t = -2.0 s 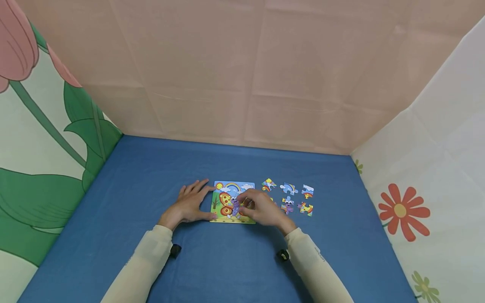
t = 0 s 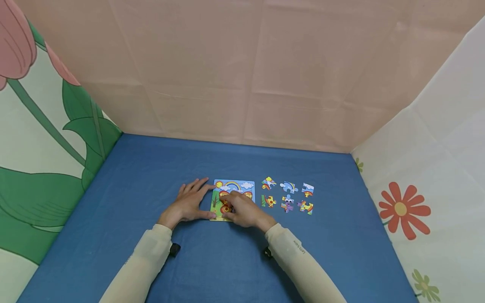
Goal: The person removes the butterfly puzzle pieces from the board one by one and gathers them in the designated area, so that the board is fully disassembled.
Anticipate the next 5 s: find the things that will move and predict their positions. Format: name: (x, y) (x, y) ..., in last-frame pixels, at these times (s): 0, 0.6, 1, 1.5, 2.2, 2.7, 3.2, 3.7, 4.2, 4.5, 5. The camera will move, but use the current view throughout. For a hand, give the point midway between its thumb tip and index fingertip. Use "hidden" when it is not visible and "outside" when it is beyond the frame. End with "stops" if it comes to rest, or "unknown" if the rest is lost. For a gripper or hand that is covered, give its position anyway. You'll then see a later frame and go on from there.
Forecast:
green corner puzzle piece: (218, 214) (218, 214) (218, 213) (218, 211) (222, 211) (228, 208) (247, 208) (265, 215) (267, 220) stops
right hand: (217, 207) (217, 208) (217, 207) (220, 207) (223, 206) (230, 205) (250, 205) (266, 212) stops

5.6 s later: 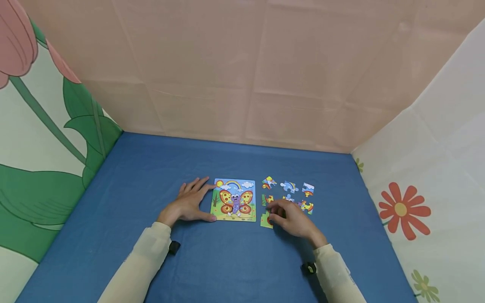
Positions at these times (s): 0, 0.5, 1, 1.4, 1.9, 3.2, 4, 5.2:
purple butterfly body puzzle piece: (233, 213) (233, 213) (233, 213) (233, 213) (233, 213) (231, 211) (231, 211) (239, 205)
right hand: (264, 212) (254, 210) (236, 209) (230, 207) (227, 210) (227, 210) (228, 209) (238, 205)

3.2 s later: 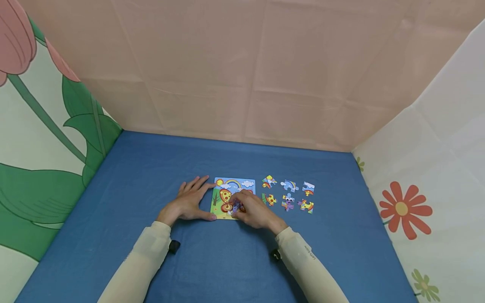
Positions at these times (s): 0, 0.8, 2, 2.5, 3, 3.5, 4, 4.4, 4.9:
purple butterfly body puzzle piece: (231, 210) (231, 210) (239, 204) (258, 206) (276, 212) (287, 219) stops
right hand: (227, 209) (228, 208) (238, 204) (256, 206) (276, 211) (288, 220) stops

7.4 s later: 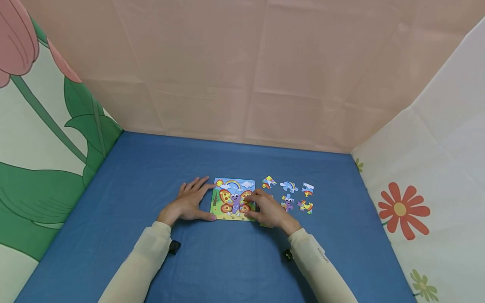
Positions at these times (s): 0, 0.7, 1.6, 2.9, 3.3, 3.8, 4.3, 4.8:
orange wing corner puzzle piece: (247, 211) (246, 208) (247, 207) (284, 216) (300, 223) (309, 227) stops
right hand: (241, 208) (241, 208) (242, 206) (283, 212) (300, 219) (308, 222) (306, 219) (305, 219)

